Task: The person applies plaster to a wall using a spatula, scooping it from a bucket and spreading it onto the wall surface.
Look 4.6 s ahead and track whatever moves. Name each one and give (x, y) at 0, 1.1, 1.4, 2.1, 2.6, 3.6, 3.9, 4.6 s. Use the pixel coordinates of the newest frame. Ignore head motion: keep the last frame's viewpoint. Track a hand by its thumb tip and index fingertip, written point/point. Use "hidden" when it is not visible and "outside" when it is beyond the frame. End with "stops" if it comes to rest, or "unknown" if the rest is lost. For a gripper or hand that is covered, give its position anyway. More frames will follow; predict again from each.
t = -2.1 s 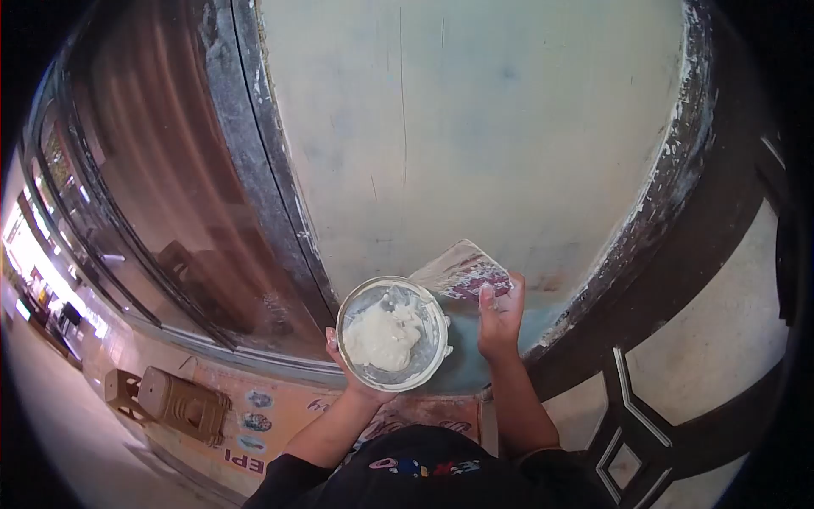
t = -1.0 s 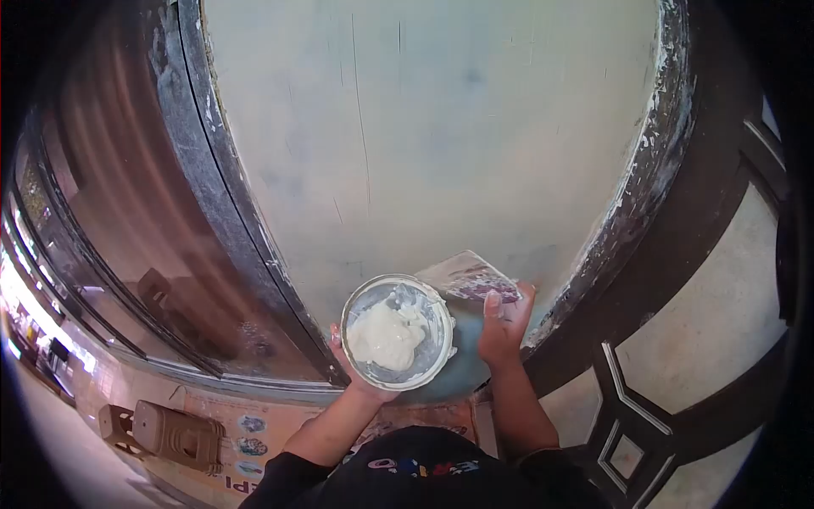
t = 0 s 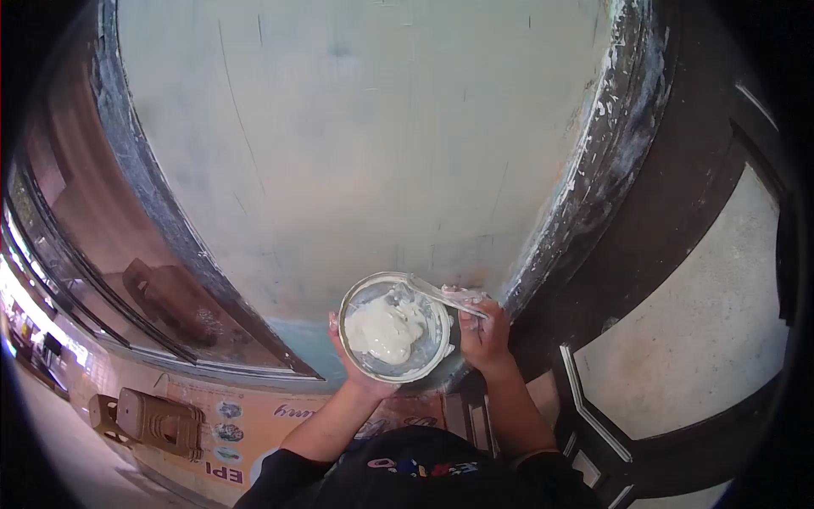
round plaster container: (394, 327) (288, 375) (247, 379) (225, 381) (237, 380) (233, 382) (249, 384) (247, 382)
red plaster-stained spatula: (448, 298) (358, 299) (314, 323) (314, 329) (278, 328) (311, 335) (284, 371) (287, 357)
left hand: (329, 314)/(389, 288) (223, 357)/(296, 334) (195, 359)/(258, 336) (179, 358)/(241, 346) (193, 359)/(243, 347) (190, 359)/(244, 349) (204, 367)/(242, 349) (206, 379)/(253, 353)
right hand: (457, 310)/(468, 301) (382, 317)/(390, 298) (333, 340)/(342, 323) (325, 344)/(332, 332) (286, 350)/(300, 336) (321, 335)/(325, 318) (291, 349)/(288, 336) (299, 341)/(305, 323)

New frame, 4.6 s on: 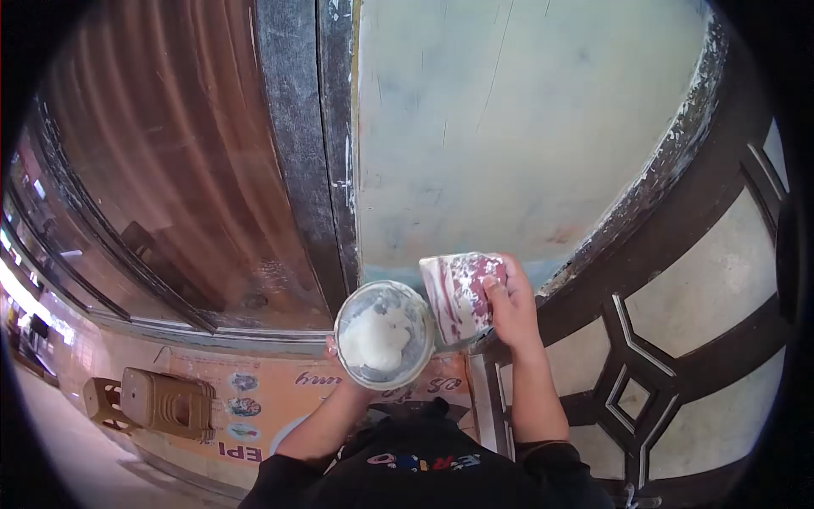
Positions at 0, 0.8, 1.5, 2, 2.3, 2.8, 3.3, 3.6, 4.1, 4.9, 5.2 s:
round plaster container: (384, 335) (376, 316) (410, 328) (402, 312) (401, 311) (400, 304) (400, 306) (402, 308) (395, 309) (381, 308) (367, 310)
red plaster-stained spatula: (463, 294) (436, 308) (445, 296) (421, 296) (417, 291) (412, 278) (396, 297) (396, 298) (391, 308) (409, 283) (401, 299)
left hand: (325, 340)/(386, 302) (366, 311)/(388, 282) (349, 318)/(404, 294) (342, 305)/(400, 281) (343, 303)/(402, 277) (344, 287)/(400, 267) (349, 283)/(408, 272) (349, 285)/(407, 273) (336, 293)/(396, 276) (337, 305)/(381, 275) (345, 338)/(371, 282)
right hand: (487, 275)/(485, 259) (458, 289)/(454, 277) (468, 288)/(463, 273) (448, 305)/(431, 279) (437, 298)/(419, 274) (428, 277)/(421, 258) (429, 310)/(406, 297) (432, 309)/(410, 295) (425, 316)/(407, 302) (420, 276)/(422, 271) (414, 282)/(408, 280)

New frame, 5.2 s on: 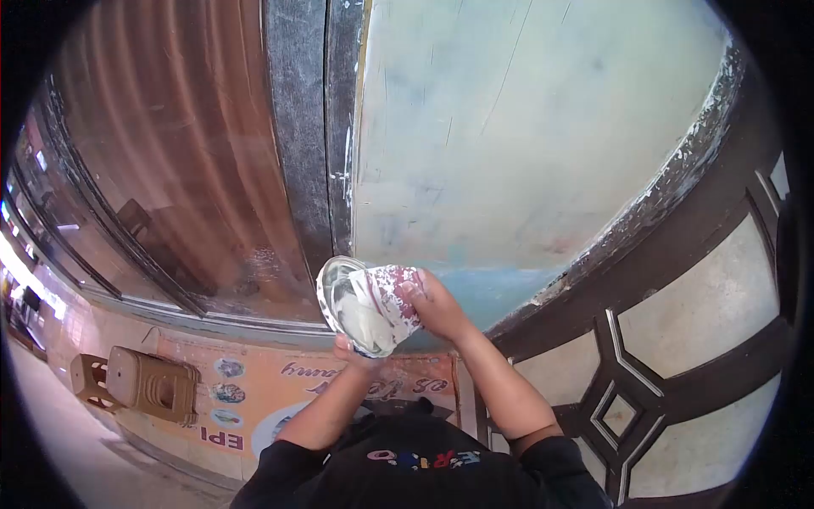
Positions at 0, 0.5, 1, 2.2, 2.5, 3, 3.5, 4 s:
round plaster container: (356, 308) (356, 307) (350, 303) (375, 315) (376, 306) (390, 309) (423, 303) (459, 296)
red plaster-stained spatula: (392, 299) (398, 304) (390, 320) (418, 288) (414, 285) (425, 276) (472, 264) (519, 274)
left hand: (331, 335)/(362, 280) (316, 330)/(352, 277) (297, 326)/(343, 280) (304, 320)/(356, 277) (310, 307)/(360, 273) (329, 303)/(380, 274) (365, 292)/(414, 266) (407, 291)/(450, 265)
right hand: (406, 283)/(400, 280) (407, 314)/(404, 289) (426, 334)/(406, 321) (455, 309)/(461, 297) (448, 305)/(452, 297) (457, 292)/(460, 290) (500, 279)/(502, 278) (534, 285)/(540, 280)

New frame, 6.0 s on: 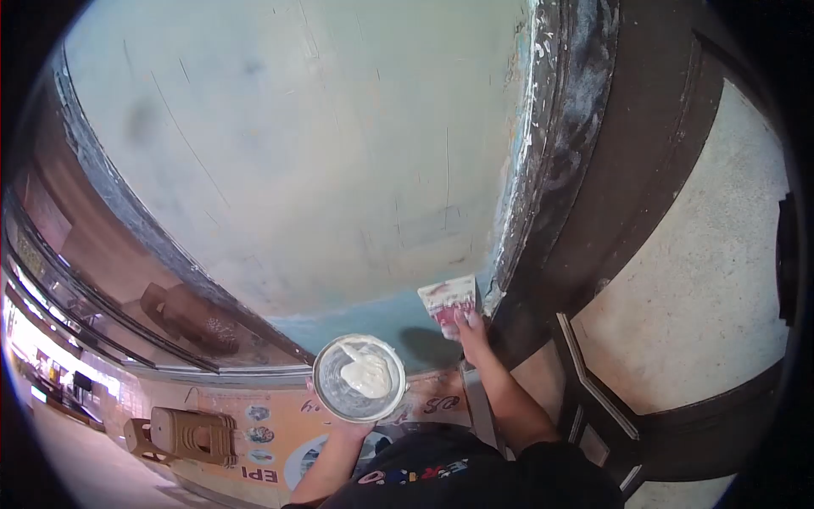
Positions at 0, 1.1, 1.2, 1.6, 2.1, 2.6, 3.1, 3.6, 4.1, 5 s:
round plaster container: hidden (362, 377) (358, 379) (332, 376) (308, 365) (284, 354) (272, 340) (283, 332) (274, 328) (268, 327)
red plaster-stained spatula: (450, 305) (411, 312) (386, 335) (320, 355) (282, 345) (290, 324) (283, 309) (271, 307) (275, 297) (159, 112)
right hand: (458, 306)/(453, 306) (423, 327)/(425, 312) (403, 343)/(406, 323) (334, 360)/(326, 342) (296, 352)/(292, 332) (299, 328)/(305, 308) (298, 308)/(300, 288) (279, 308)/(283, 293) (282, 285)/(285, 271) (195, 112)/(154, 99)

